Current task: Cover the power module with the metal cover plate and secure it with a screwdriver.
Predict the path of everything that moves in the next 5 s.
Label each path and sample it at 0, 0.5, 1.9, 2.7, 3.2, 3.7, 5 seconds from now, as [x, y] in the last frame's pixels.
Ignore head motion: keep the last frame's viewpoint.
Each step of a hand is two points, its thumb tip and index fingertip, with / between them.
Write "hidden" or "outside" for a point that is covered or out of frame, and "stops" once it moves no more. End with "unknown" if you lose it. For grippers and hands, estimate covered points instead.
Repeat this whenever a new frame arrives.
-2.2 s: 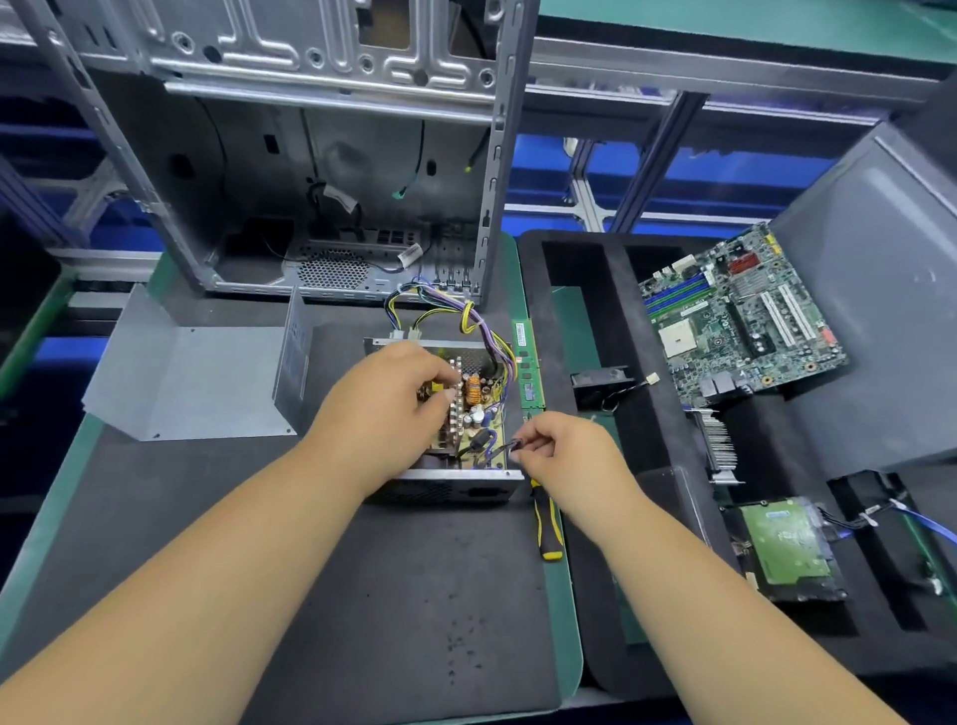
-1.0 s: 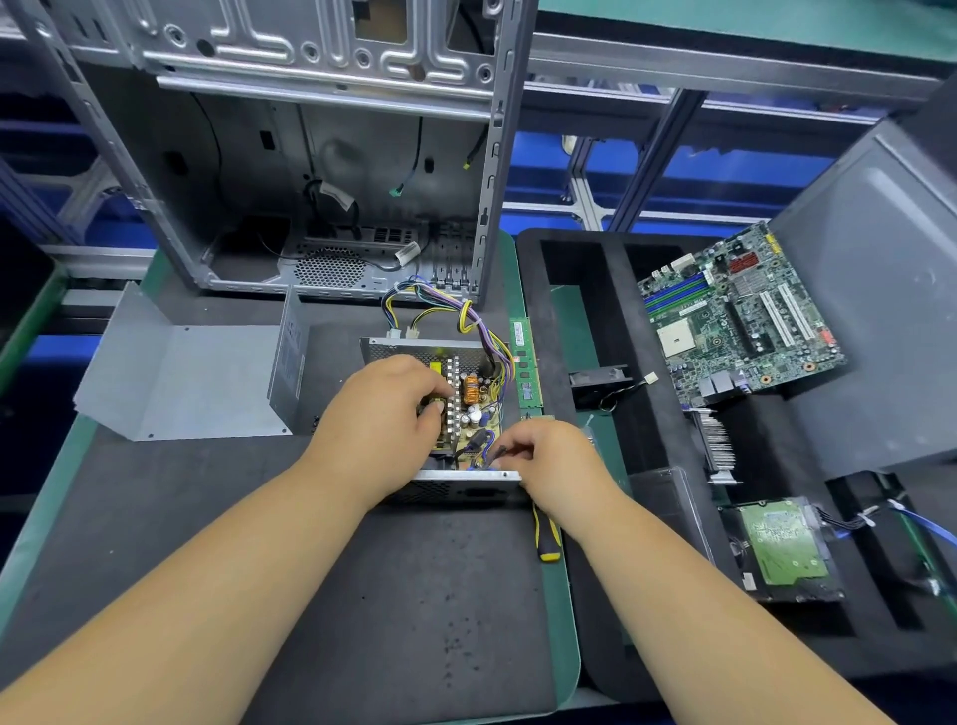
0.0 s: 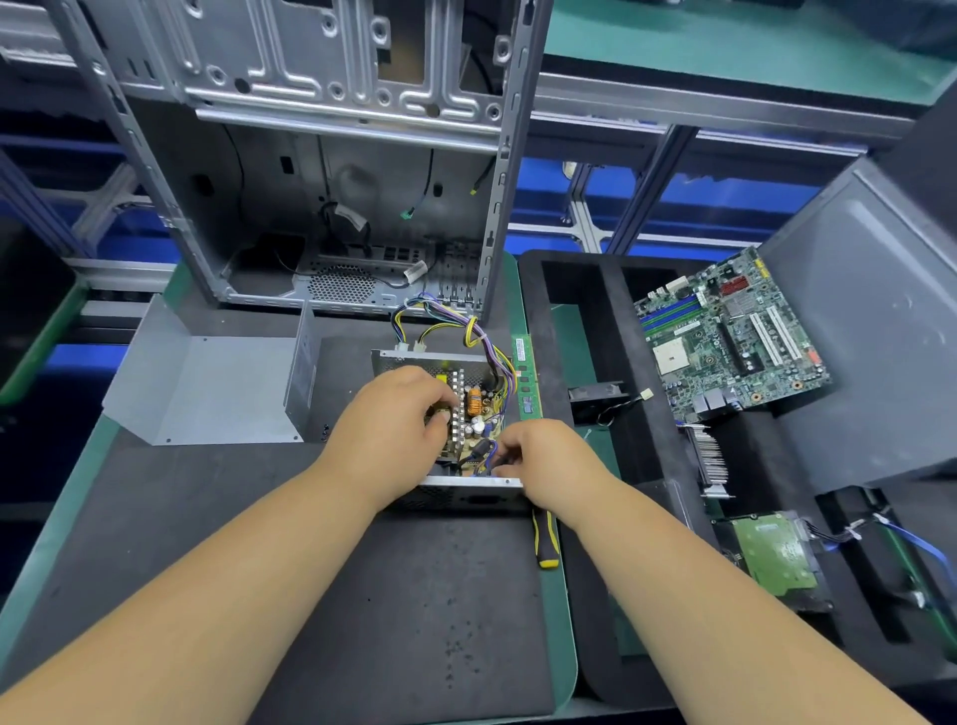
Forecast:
power supply module with cables: [450, 431] [450, 431] [429, 443] [431, 445] [432, 450] [433, 449] [351, 503]
gray metal cover plate: [217, 383] [217, 383] [217, 383] [217, 383] [217, 383] [217, 383] outside
left hand: [441, 411]/[456, 400] [189, 365]/[196, 326] [364, 373]/[392, 354] [335, 390]/[393, 361] [329, 386]/[390, 370] [333, 355]/[345, 327] outside
right hand: [498, 468]/[496, 466] [519, 363]/[519, 352] [483, 341]/[490, 358] [499, 344]/[505, 354] [460, 361]/[470, 364] [379, 349]/[423, 334] [246, 444]/[179, 428]

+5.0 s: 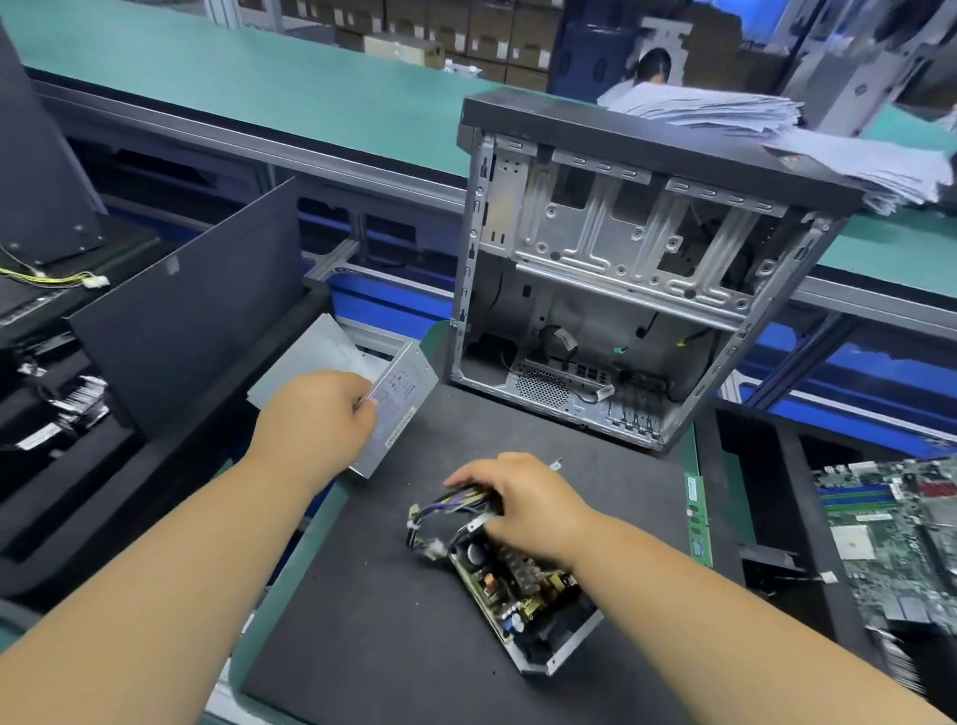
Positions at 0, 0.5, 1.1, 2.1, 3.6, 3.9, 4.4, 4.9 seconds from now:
power supply module with cables: [523, 586] [497, 623] [506, 585] [506, 585] [547, 591] [545, 589] [565, 635] [571, 666]
gray metal cover plate: [347, 389] [343, 393] [400, 388] [510, 376] [662, 494] [652, 524] [656, 598] [619, 606]
left hand: [359, 395]/[345, 418] [357, 412]/[342, 427] [410, 415]/[392, 434] [430, 367]/[448, 351] [510, 518]/[515, 474] [510, 526]/[513, 497] [539, 557]/[533, 517] [540, 558]/[544, 526]
right hand: [487, 510]/[445, 482] [436, 574]/[407, 574] [576, 524]/[581, 516] [612, 509]/[631, 508] [665, 515]/[748, 407] [651, 558]/[710, 410] [649, 671]/[605, 464] [606, 693]/[566, 487]

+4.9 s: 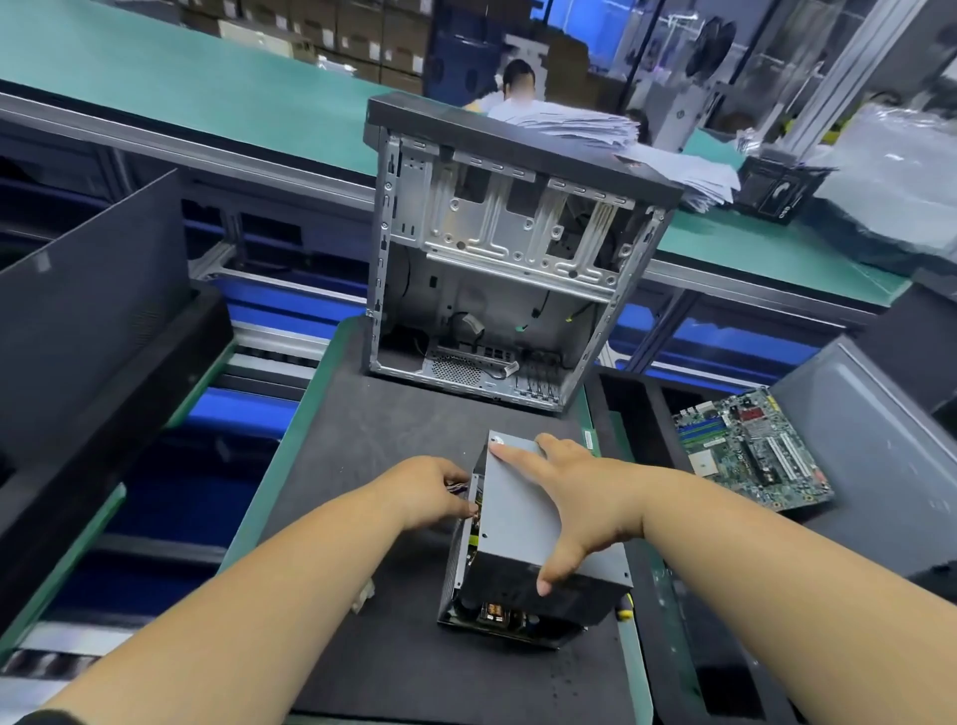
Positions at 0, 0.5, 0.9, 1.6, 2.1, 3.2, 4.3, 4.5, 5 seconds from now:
power supply module with cables: [508, 605] [507, 605] [512, 598] [511, 603] [518, 598] [520, 571] [522, 572] [522, 570] [514, 564]
gray metal cover plate: [546, 523] [534, 528] [530, 531] [540, 524] [532, 534] [521, 540] stops
left hand: [475, 508]/[475, 483] [475, 508]/[473, 485] [476, 505]/[474, 486] [477, 506]/[472, 479] [475, 504]/[473, 482] [468, 504]/[472, 481] [480, 507]/[465, 481] [479, 509]/[457, 496] [475, 510]/[451, 516]
right hand: [544, 589]/[494, 438] [533, 602]/[487, 440] [528, 611]/[477, 446] [544, 591]/[491, 434] [535, 606]/[482, 453] [517, 619]/[484, 461] [520, 622]/[475, 470] [507, 614]/[487, 467] [547, 494]/[564, 511]

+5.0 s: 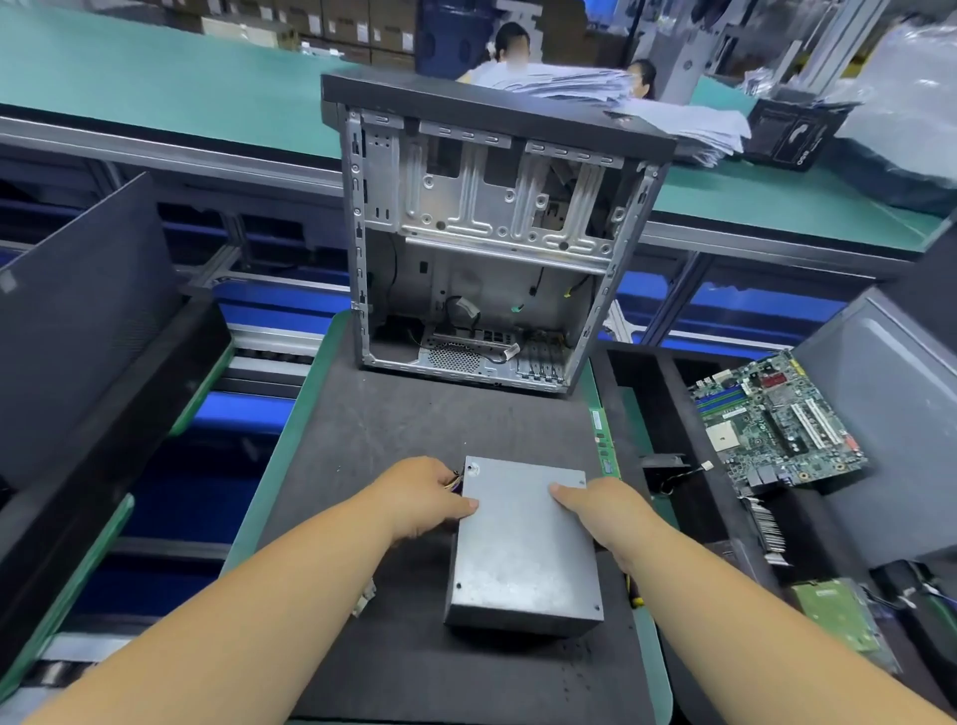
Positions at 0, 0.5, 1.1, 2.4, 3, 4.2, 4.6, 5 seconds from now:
power supply module with cables: [525, 553] [552, 494] [563, 522] [549, 518] [553, 517] [600, 494] [603, 463] [590, 470]
gray metal cover plate: [525, 538] [552, 494] [563, 522] [549, 518] [553, 517] [612, 489] [604, 468] [590, 470]
left hand: [472, 503]/[449, 511] [489, 491]/[488, 458] [502, 471]/[495, 480] [501, 471]/[503, 455] [499, 455]/[501, 456] [548, 456]/[546, 464] [498, 446]/[442, 453] [564, 484]/[528, 443]
right hand: [549, 482]/[570, 497] [584, 472]/[607, 440] [591, 534]/[626, 489] [596, 462]/[597, 477] [555, 482]/[573, 420] [586, 518]/[601, 428] [637, 466]/[638, 404] [653, 460]/[616, 423]

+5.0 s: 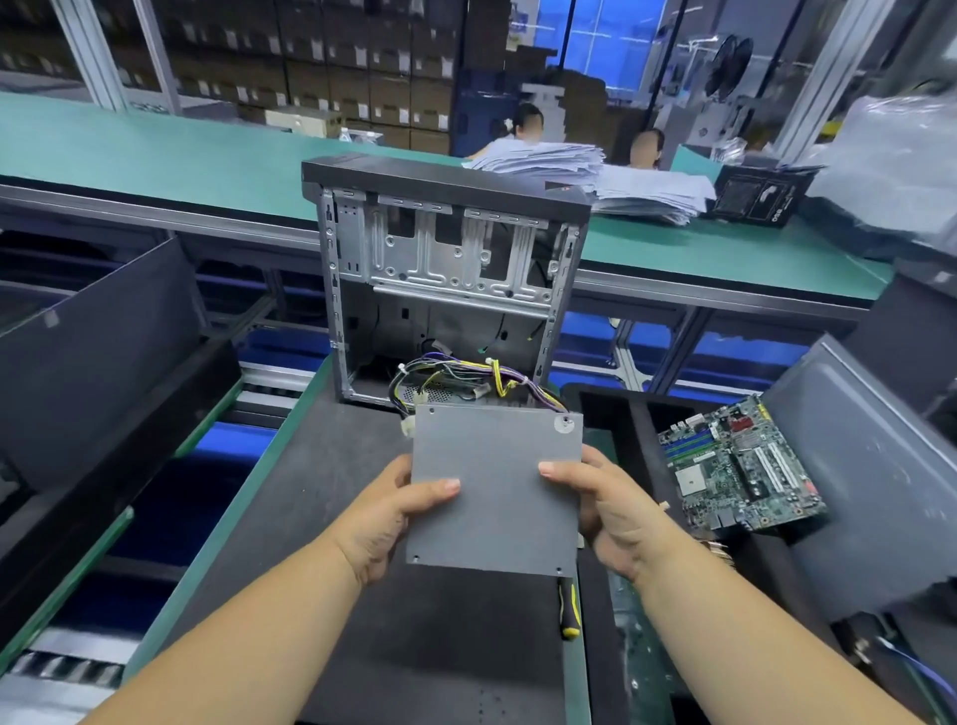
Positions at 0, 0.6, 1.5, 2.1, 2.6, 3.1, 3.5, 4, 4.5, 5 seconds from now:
power supply module with cables: [495, 487] [517, 540] [524, 532] [524, 535] [530, 534] [537, 518] [504, 509] [488, 520] [484, 525] [484, 530]
gray metal cover plate: [495, 487] [521, 536] [524, 529] [524, 532] [535, 531] [537, 518] [504, 507] [488, 513] stops
left hand: [458, 494]/[451, 464] [521, 563]/[495, 469] [466, 494]/[473, 479] [475, 485]/[470, 459] [555, 552]/[522, 470] [528, 476]/[494, 479] [483, 474]/[477, 489] [468, 473]/[457, 505] [458, 487]/[415, 526] [398, 477]/[401, 488]
right hand: [538, 476]/[533, 448] [593, 461]/[573, 446] [561, 493]/[550, 474] [561, 494]/[552, 478] [596, 479]/[599, 445] [671, 382]/[699, 343] [556, 465]/[551, 473] [540, 472]/[532, 485] [531, 471]/[528, 487] [548, 567]/[576, 552]

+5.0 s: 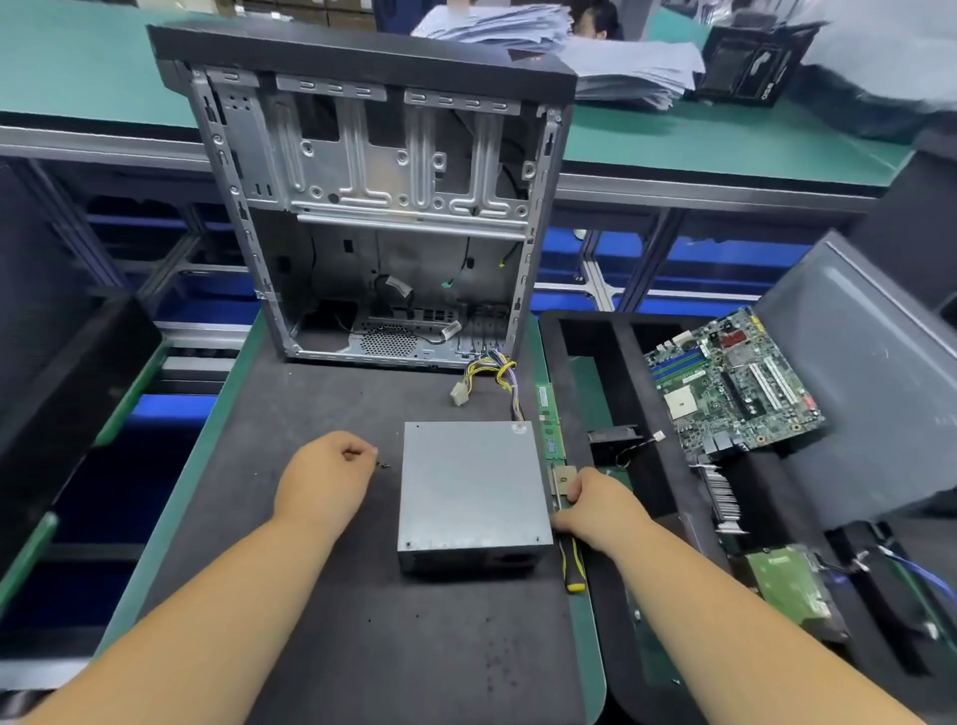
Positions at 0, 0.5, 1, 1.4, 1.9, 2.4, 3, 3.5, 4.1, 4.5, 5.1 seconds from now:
yellow and black screwdriver: [570, 550] [582, 484] [574, 422] [542, 354] [546, 345] [513, 358] [482, 378] [591, 350] [579, 347] [557, 355] [549, 354]
small screw: hidden hidden hidden [400, 376] [434, 363] [427, 382] [414, 394] [494, 400] [526, 416] stops
left hand: [366, 448]/[371, 460] [369, 466]/[375, 450] [351, 451]/[359, 453] [390, 383]/[399, 376] [425, 362]/[432, 358] [418, 383]/[426, 379] [399, 398]/[409, 392] [479, 410]/[498, 400] [524, 433]/[522, 419] [525, 433]/[523, 418] [521, 422]/[522, 421]
right hand: [545, 522]/[574, 502] [574, 462]/[570, 459] [572, 438]/[579, 419] [540, 352]/[536, 345] [544, 339]/[549, 337] [514, 359]/[517, 349] [487, 379]/[489, 371] [590, 322]/[598, 348] [560, 330]/[587, 341] [540, 342]/[568, 350] [531, 357]/[550, 343]

